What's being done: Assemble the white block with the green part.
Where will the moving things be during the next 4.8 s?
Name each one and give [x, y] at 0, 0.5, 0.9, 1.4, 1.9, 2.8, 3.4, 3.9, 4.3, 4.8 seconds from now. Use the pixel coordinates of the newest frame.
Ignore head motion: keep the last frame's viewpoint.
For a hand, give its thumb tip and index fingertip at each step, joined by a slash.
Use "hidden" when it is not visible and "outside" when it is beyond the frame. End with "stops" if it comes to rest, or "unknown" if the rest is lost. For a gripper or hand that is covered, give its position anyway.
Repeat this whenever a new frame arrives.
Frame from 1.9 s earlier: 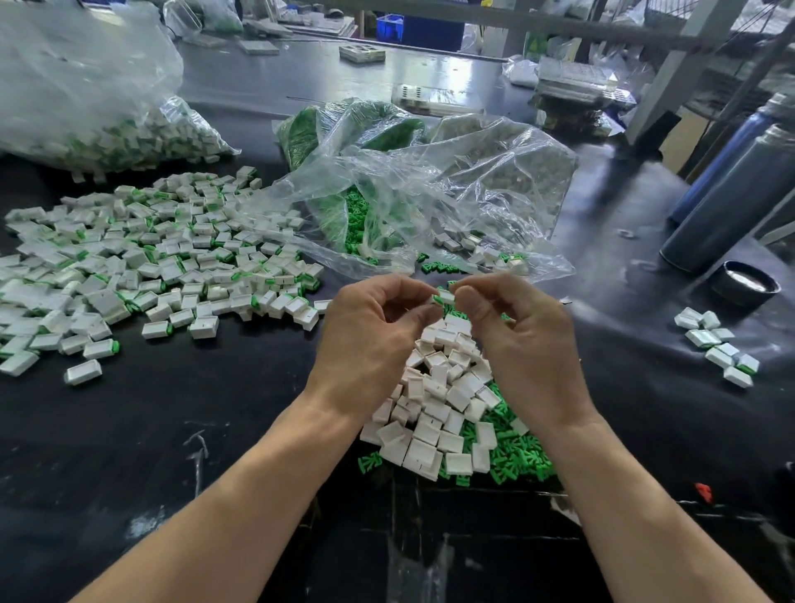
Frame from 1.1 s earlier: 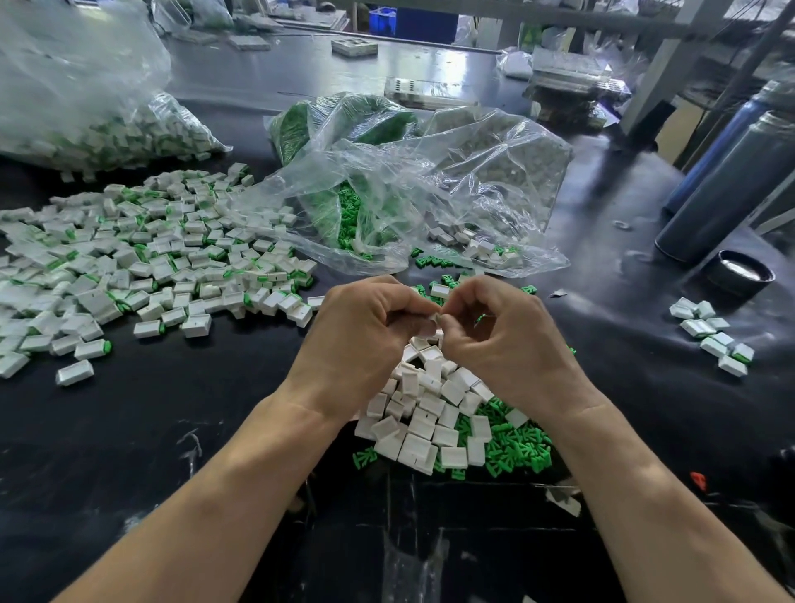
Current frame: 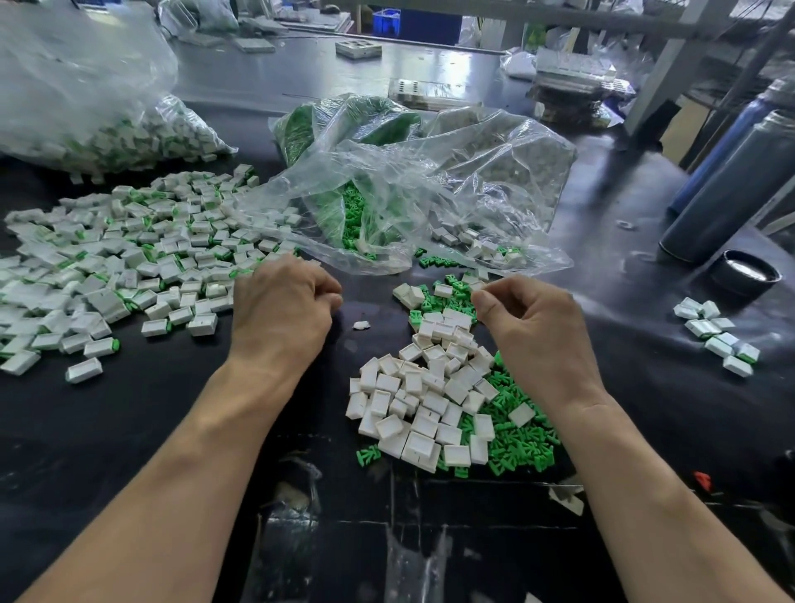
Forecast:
white block with green insert: [386, 302] [347, 300] [318, 298] stops
small green clip: hidden hidden hidden hidden hidden [452, 287] [454, 292] [443, 291] [438, 297] [435, 301]
left hand: [339, 292]/[344, 286] [387, 307]/[403, 292] [413, 323]/[422, 314] [410, 321]/[418, 318] [418, 326]/[425, 324] [394, 324]/[428, 316] [421, 319]/[411, 313] [435, 316]/[429, 304] [436, 313]/[426, 304] [431, 313]/[432, 308]
right hand: [477, 291]/[477, 305] [487, 302]/[485, 307] [478, 303]/[472, 307] [463, 301]/[459, 304] [461, 303]/[455, 307] [457, 296]/[451, 287] [459, 296]/[460, 290] [449, 294]/[450, 292] [442, 301]/[445, 297] [441, 309]/[440, 307]

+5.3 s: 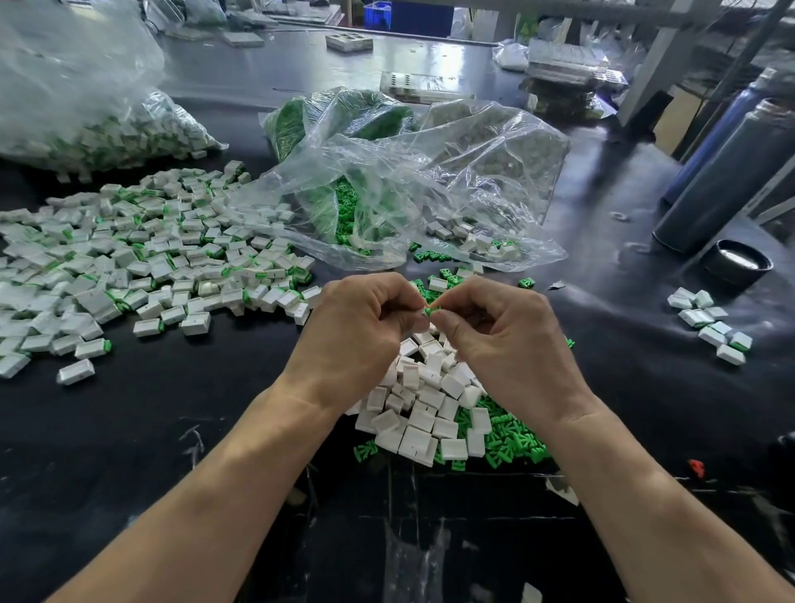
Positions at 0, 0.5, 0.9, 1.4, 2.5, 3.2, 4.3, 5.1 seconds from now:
small white block: [420, 312] [419, 311] [433, 297] [462, 309] [457, 307] [431, 293] hidden hidden
small green clip: [427, 311] [426, 311] [445, 292] [472, 302] [464, 300] [436, 289] hidden hidden
left hand: [425, 322]/[430, 314] [421, 322]/[425, 312] [443, 305]/[439, 297] [474, 312]/[468, 303] [469, 312]/[463, 307] [441, 303]/[435, 297] [305, 288]/[307, 273] [407, 323]/[448, 305]
right hand: [435, 317]/[433, 320] [433, 319]/[427, 316] [489, 248]/[437, 315] [483, 265]/[431, 280] [477, 279]/[447, 338] [443, 289]/[441, 287] [473, 278]/[471, 298] [470, 308]/[455, 285]

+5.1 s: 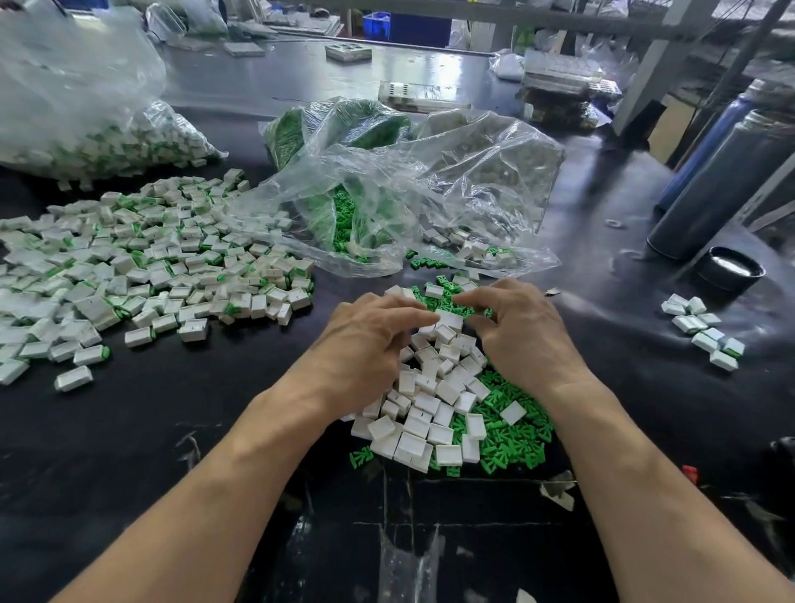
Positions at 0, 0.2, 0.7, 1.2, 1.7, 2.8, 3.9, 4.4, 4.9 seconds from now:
small white block: hidden [420, 329] [416, 320] [417, 304] [415, 307] [417, 313] [420, 307] [449, 310] [463, 313]
small green clip: hidden hidden [473, 290] [431, 299] [423, 303] [425, 311] [432, 305] [463, 306] [474, 307]
left hand: [403, 329]/[444, 312] [418, 337]/[434, 327] [425, 328]/[433, 303] [437, 314]/[415, 302] [434, 318]/[411, 308] [423, 325]/[421, 316] [428, 316]/[424, 308] [458, 312]/[452, 304] [466, 319]/[461, 309]
right hand: [465, 314]/[451, 292] [460, 314]/[449, 299] [481, 284]/[475, 288] [444, 295]/[435, 288] [433, 305]/[427, 297] [430, 315]/[426, 310] [442, 298]/[432, 308] [476, 265]/[414, 323] [478, 279]/[439, 324]

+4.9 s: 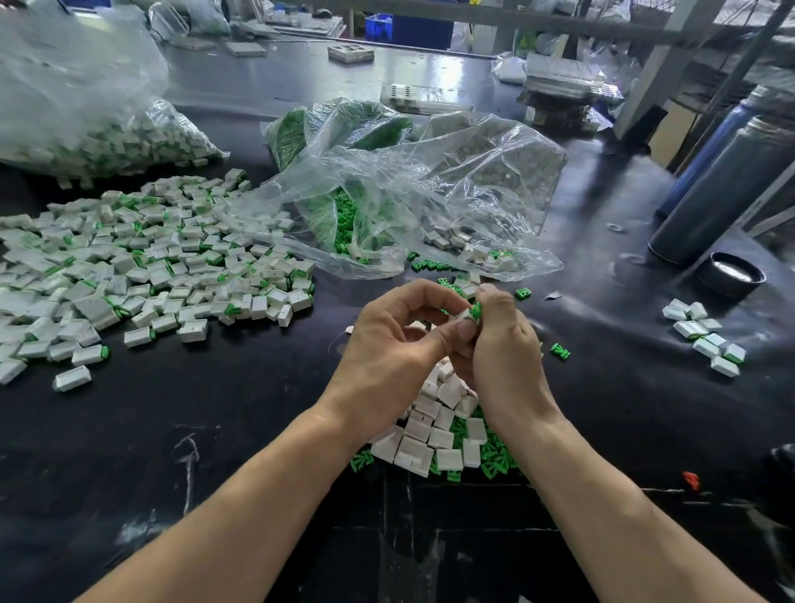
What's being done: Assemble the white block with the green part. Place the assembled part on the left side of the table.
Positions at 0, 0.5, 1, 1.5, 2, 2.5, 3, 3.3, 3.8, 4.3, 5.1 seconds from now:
small white block: [465, 317] [459, 318] [456, 318] [456, 318] [451, 310] [428, 302] hidden hidden hidden hidden hidden
small green clip: [476, 311] [468, 312] [463, 315] [462, 314] [461, 307] [434, 299] hidden hidden hidden hidden hidden
pile of white blocks and green clips: [441, 407] [441, 407] [441, 407] [441, 407] [441, 407] [441, 407] [441, 407] [441, 407] [441, 407] [462, 408] [460, 379]
left hand: [468, 322]/[462, 313] [467, 326]/[464, 320] [466, 326]/[463, 323] [462, 325]/[461, 321] [460, 318]/[454, 312] [435, 311]/[430, 301] [371, 309]/[373, 303] [320, 302]/[324, 292] [385, 317]/[383, 320] [449, 435]/[404, 355] [450, 442]/[421, 346]
right hand: [481, 282]/[441, 328] [474, 290]/[444, 339] [475, 296]/[456, 359] [473, 297]/[452, 354] [473, 271]/[431, 340] [441, 300]/[438, 297] [460, 291]/[459, 306] [477, 292]/[474, 307] [494, 300]/[490, 306] [457, 466]/[458, 341] [457, 441]/[470, 339]

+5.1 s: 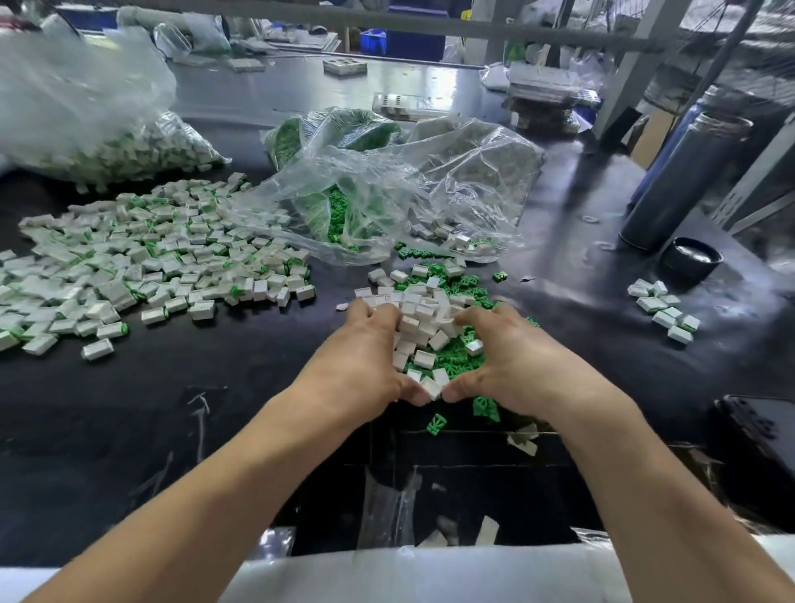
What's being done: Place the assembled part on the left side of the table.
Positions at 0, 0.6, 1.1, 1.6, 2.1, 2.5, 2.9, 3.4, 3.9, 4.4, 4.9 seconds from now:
pile of white blocks and green clips: [431, 333] [423, 283] [412, 264] stops
small white block: hidden hidden hidden [393, 316] [408, 285] [405, 278] [405, 269] [410, 273] [413, 278] [412, 281] [408, 286]
small green clip: hidden hidden hidden hidden [436, 280] [435, 272] [426, 270] [422, 271] [422, 275] [421, 277] [416, 284]
left hand: [429, 399]/[404, 318] [414, 317]/[398, 269] [409, 332]/[399, 319] [405, 321]/[402, 308] [413, 294]/[411, 277] [412, 280]/[409, 272] [406, 263]/[406, 269] [407, 273]/[410, 274] [411, 279]/[413, 281] [421, 287]/[416, 285] [413, 295]/[412, 286]
right hand: [436, 397]/[448, 312] [437, 325]/[449, 279] [436, 328]/[443, 310] [443, 297]/[447, 303] [444, 279]/[438, 272] [441, 279]/[436, 269] [431, 279]/[432, 266] [424, 282]/[428, 260] [423, 284]/[426, 268] [427, 277]/[426, 266] [420, 287]/[420, 285]

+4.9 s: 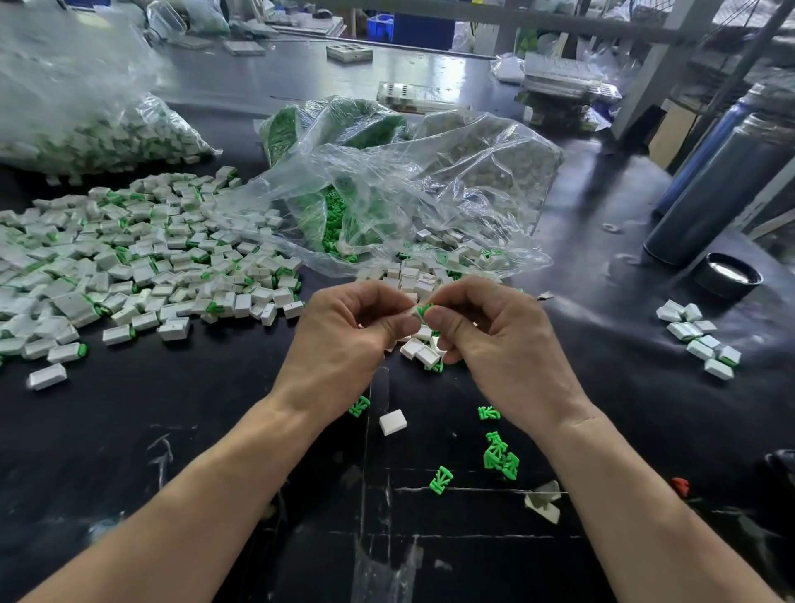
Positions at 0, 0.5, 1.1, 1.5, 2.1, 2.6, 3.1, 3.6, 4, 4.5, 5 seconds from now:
small white block: [412, 312] [408, 319] [417, 307] [434, 314] [441, 314] [439, 315] [436, 316] hidden hidden hidden hidden
small green clip: [421, 311] [415, 317] [431, 303] [445, 310] [449, 309] [446, 310] [441, 311] hidden hidden hidden hidden
left hand: [417, 323]/[417, 313] [409, 331]/[416, 318] [429, 309]/[424, 303] [440, 318]/[439, 309] [452, 322]/[446, 311] [451, 321]/[448, 319] [449, 320]/[444, 318] [393, 304]/[386, 293] [308, 293]/[306, 290] [306, 293]/[305, 280] [346, 309]/[351, 299]
right hand: [425, 314]/[426, 313] [418, 322]/[415, 323] [457, 269]/[415, 326] [454, 274]/[408, 345] [454, 270]/[397, 318] [456, 288]/[402, 318] [452, 289]/[398, 312] [448, 284]/[437, 324] [433, 323]/[437, 338] [439, 330]/[448, 345] [431, 357]/[439, 351]

